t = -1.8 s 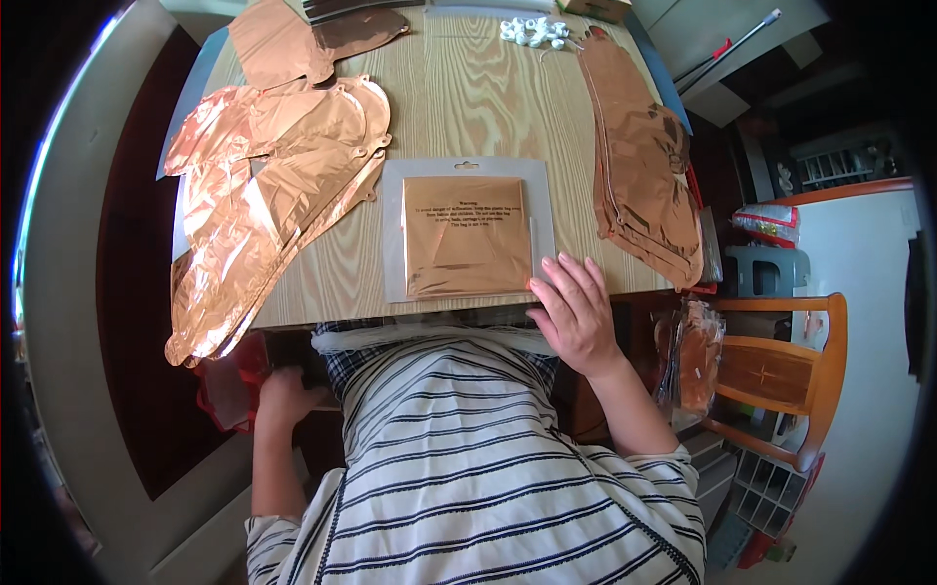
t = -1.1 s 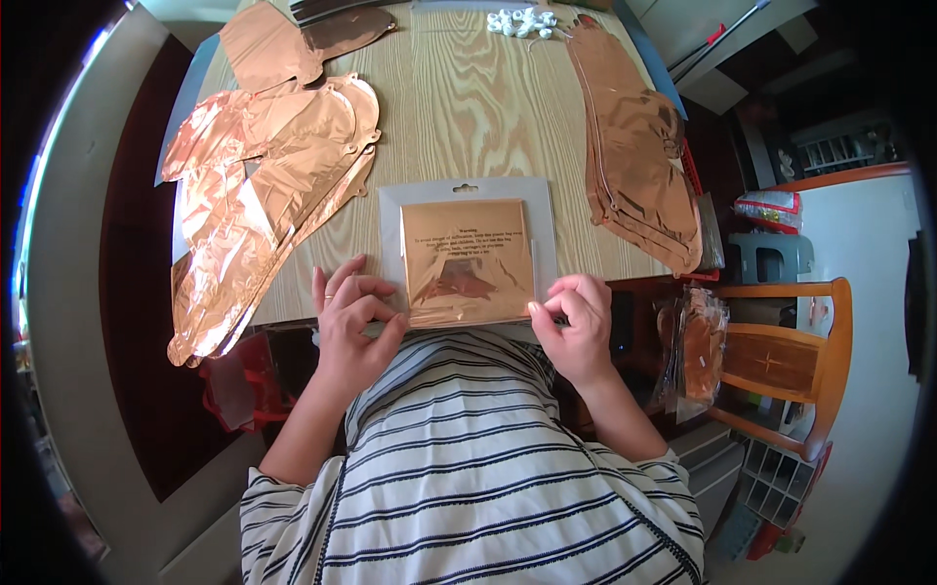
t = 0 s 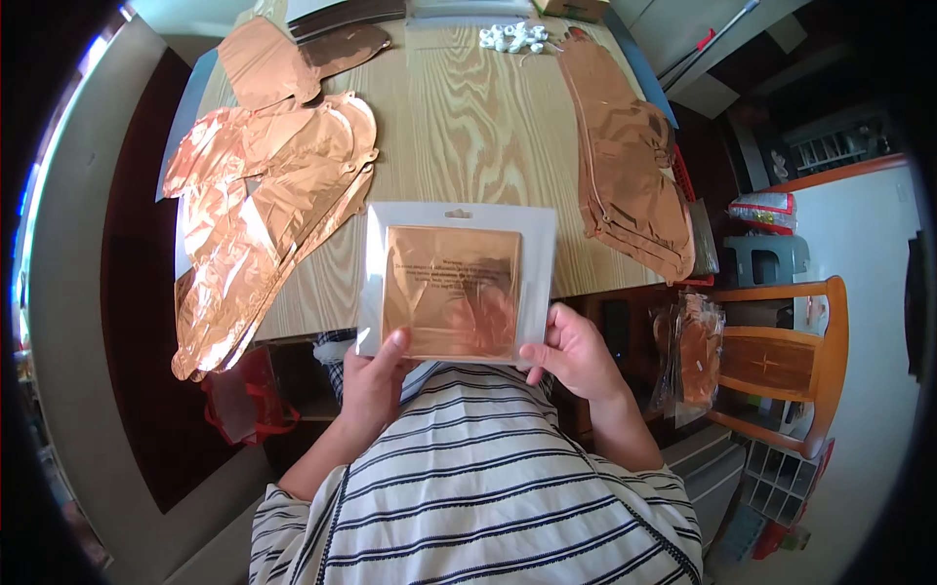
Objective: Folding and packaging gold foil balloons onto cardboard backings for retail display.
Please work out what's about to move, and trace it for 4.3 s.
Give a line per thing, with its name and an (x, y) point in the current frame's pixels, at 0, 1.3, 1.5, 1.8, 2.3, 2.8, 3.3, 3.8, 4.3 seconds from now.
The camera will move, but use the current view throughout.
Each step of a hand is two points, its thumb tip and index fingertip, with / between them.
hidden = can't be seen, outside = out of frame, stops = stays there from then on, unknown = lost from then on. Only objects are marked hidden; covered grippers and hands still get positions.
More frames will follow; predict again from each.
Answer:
packaged folded foil balloons on card: (455, 285) (689, 240) (703, 238) (700, 220) stops
gold foil letter A balloon: (278, 202) (288, 178) (287, 186) (333, 175) (436, 162) (459, 178) (332, 184) stops
gold foil balloon with rounded lobe: (632, 158) (632, 158) (632, 158) (632, 158) (632, 158) (595, 149) (600, 150) (770, 236) (518, 170)
left hand: (405, 336)/(414, 318) (252, 274)/(243, 262) (247, 264)/(244, 265) (370, 225)/(366, 234) (419, 197)/(423, 144) (443, 205)/(442, 154) (550, 107)/(554, 87) (588, 149)/(593, 100) (481, 87)/(485, 64)
right hand: (524, 345)/(525, 331) (666, 255)/(671, 257) (699, 259)/(701, 261) (673, 208)/(663, 210) (521, 152)/(531, 131) (577, 69)/(593, 77) (601, 63)/(605, 71) (834, 221)/(829, 211) (566, 40)/(562, 50)

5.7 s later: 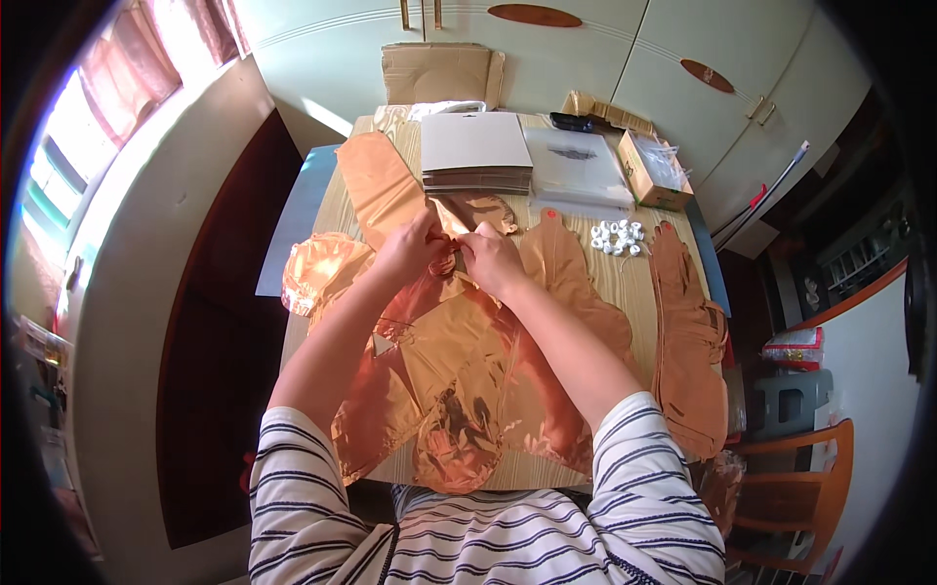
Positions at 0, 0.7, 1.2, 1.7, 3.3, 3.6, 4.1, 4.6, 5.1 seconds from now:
gold foil letter A balloon: (454, 358) (454, 358) (454, 358) (454, 358) (454, 358) (525, 410) (498, 380) (489, 454) (503, 444)
long narrow gold foil balloon: (471, 216) (473, 215) (470, 214) (468, 216) (577, 203) (645, 304) (575, 387) (568, 401) (589, 393)
left hand: (440, 247)/(437, 236) (434, 246)/(428, 245) (429, 244)/(433, 227) (421, 205)/(423, 201) (533, 263)/(557, 229) (515, 437)/(528, 393) (515, 450)/(517, 416) (512, 424)/(518, 397) (509, 444)/(523, 415)
right hand: (462, 247)/(459, 242) (460, 255)/(458, 252) (442, 277)/(443, 272) (443, 272)/(444, 250) (579, 172)/(573, 166) (706, 331)/(694, 300) (596, 461)/(596, 443) (574, 480)/(572, 462) (596, 493)/(584, 499)

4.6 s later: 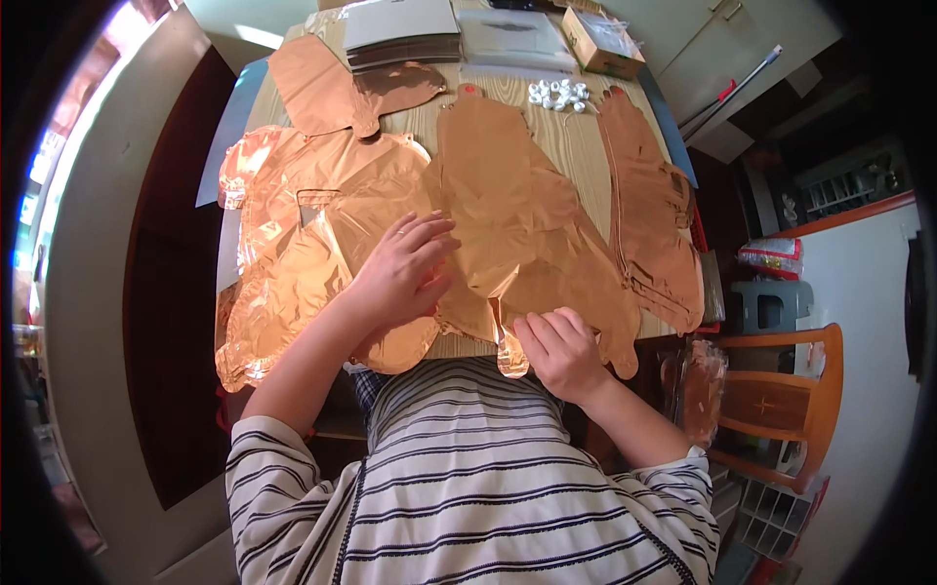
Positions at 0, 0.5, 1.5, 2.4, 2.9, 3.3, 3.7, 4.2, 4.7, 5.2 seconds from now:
gold foil letter A balloon: (427, 314) (442, 302) (498, 306) (502, 309) (505, 309) (503, 310) (503, 324) (508, 313) (504, 312) (504, 307)
long narrow gold foil balloon: (488, 212) (510, 223) stops
left hand: (449, 277)/(452, 246) (452, 304)/(461, 268) (500, 287)/(523, 261) (489, 309)/(526, 258) (510, 262)/(524, 234) (508, 267)/(521, 238) (517, 280)/(539, 252) (505, 266)/(527, 234) (501, 257)/(517, 224) (474, 255)/(483, 217)
right hand: (530, 342)/(524, 319) (560, 363)/(549, 373) (566, 338)/(572, 340) (532, 318)/(538, 276) (528, 322)/(535, 276) (529, 323)/(534, 279) (528, 321)/(531, 277) (533, 329)/(536, 283) (532, 333)/(540, 285) (559, 294)/(550, 260)

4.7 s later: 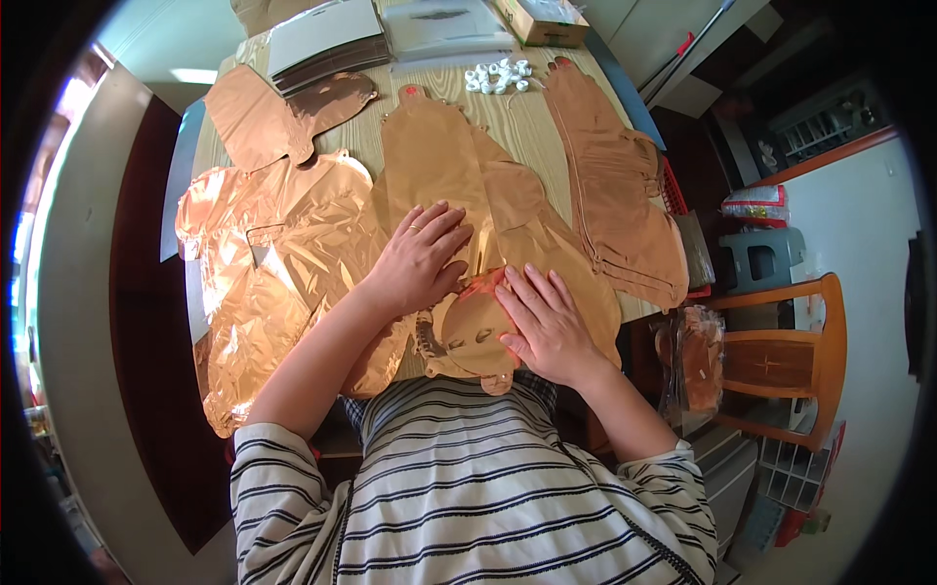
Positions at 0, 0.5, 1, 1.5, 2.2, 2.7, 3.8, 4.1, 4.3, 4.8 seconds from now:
gold foil letter A balloon: (468, 322) (467, 317) (533, 303) (546, 296) (543, 296) (547, 295) (558, 296) (552, 295) (548, 302) (547, 294)
left hand: (458, 264)/(470, 226) (430, 266)/(433, 225) (437, 276)/(440, 231) (436, 276)/(439, 231) (433, 270)/(433, 227) (429, 268)/(432, 231) (441, 275)/(444, 239) (437, 276)/(442, 240) (432, 273)/(438, 236) (431, 271)/(431, 232)
right hand: (503, 337)/(503, 287) (524, 293)/(508, 260) (522, 287)/(517, 282) (605, 304)/(582, 303) (587, 306)/(589, 321) (595, 303)/(596, 310) (599, 308)/(600, 305) (596, 323)/(595, 324) (586, 333)/(584, 331) (585, 326)/(586, 325)

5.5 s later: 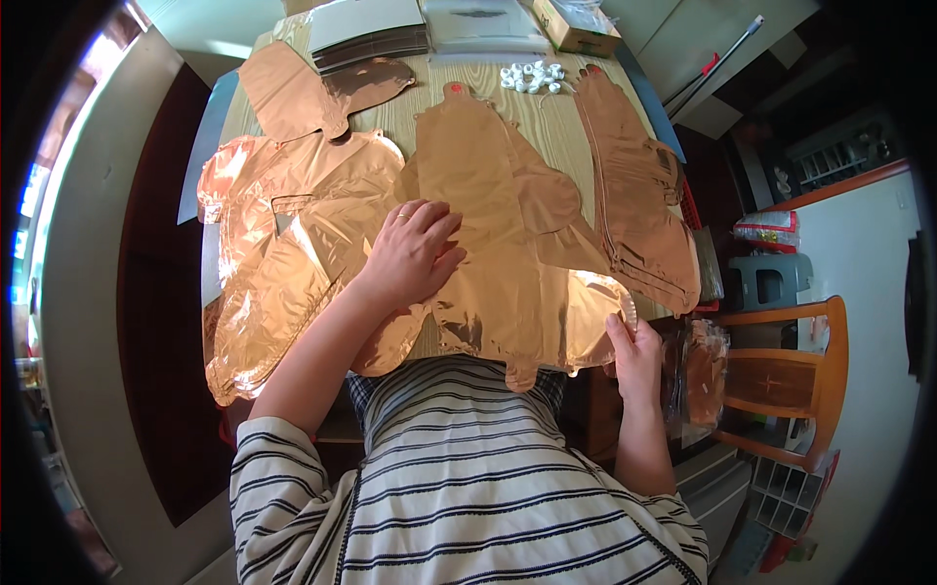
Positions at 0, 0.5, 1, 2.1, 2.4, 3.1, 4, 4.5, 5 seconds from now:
gold foil letter A balloon: (568, 290) (567, 293) (571, 294) (577, 285) (577, 281) (571, 288) (569, 283) (546, 310) (544, 304)
left hand: (456, 254)/(459, 218) (476, 249)/(479, 215) (481, 248)/(487, 211) (427, 185)/(415, 174) (433, 247)/(419, 231) (450, 284)/(425, 243) (435, 264)/(419, 211) (443, 321)/(441, 261) (447, 321)/(441, 262)
right hand: (610, 314)/(605, 320) (611, 315)/(606, 325) (613, 318)/(607, 330) (625, 308)/(617, 306) (628, 315)/(614, 303) (632, 320)/(619, 307) (612, 306)/(629, 311) (490, 247)/(499, 197) (492, 252)/(493, 200)

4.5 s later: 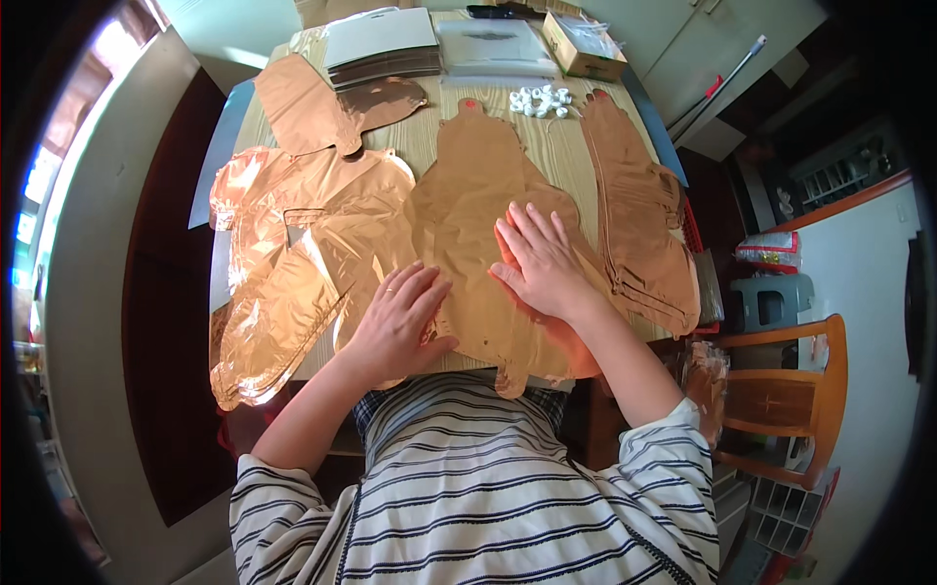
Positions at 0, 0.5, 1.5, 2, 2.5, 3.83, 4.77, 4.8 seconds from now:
gold foil letter A balloon: (549, 329) (546, 324) (557, 334) (557, 334) (557, 334) (581, 320) (531, 333) (531, 333)
left hand: (448, 338)/(448, 280) (452, 338)/(448, 281) (445, 318)/(441, 264) (435, 278)/(433, 232) (495, 269)/(504, 241) (515, 306)/(541, 288) (501, 325)/(532, 279) (501, 325)/(532, 278)

